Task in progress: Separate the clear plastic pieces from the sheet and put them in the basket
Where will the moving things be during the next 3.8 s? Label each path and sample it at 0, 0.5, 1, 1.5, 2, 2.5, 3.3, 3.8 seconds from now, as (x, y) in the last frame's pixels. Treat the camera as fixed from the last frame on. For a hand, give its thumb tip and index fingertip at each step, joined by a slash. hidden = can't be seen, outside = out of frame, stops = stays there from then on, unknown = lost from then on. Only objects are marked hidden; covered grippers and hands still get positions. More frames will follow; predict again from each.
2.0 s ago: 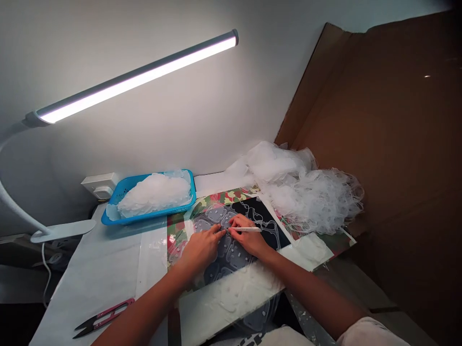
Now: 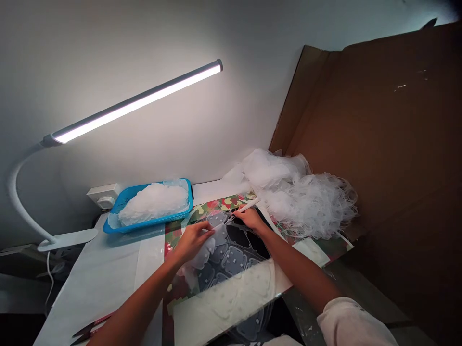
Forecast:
white pen-shaped craft knife: (245, 208) (233, 215) (225, 222) (232, 220) (237, 229) (229, 203) (227, 207) (236, 205)
bunch of clear plastic pieces: (201, 254) (187, 253) (191, 255) (191, 253) (199, 234) (200, 245) (201, 244) (199, 249)
left hand: (213, 231)/(211, 237) (198, 231)/(205, 226) (205, 234)/(211, 228) (203, 237)/(212, 227) (215, 215)/(212, 226) (212, 225)/(209, 232) stops
right hand: (233, 213)/(241, 216) (221, 216)/(224, 220) (215, 221)/(217, 225) (226, 212)/(225, 216) (220, 224)/(223, 229) (212, 214)/(222, 215) (211, 218)/(218, 219) (220, 208)/(225, 212)

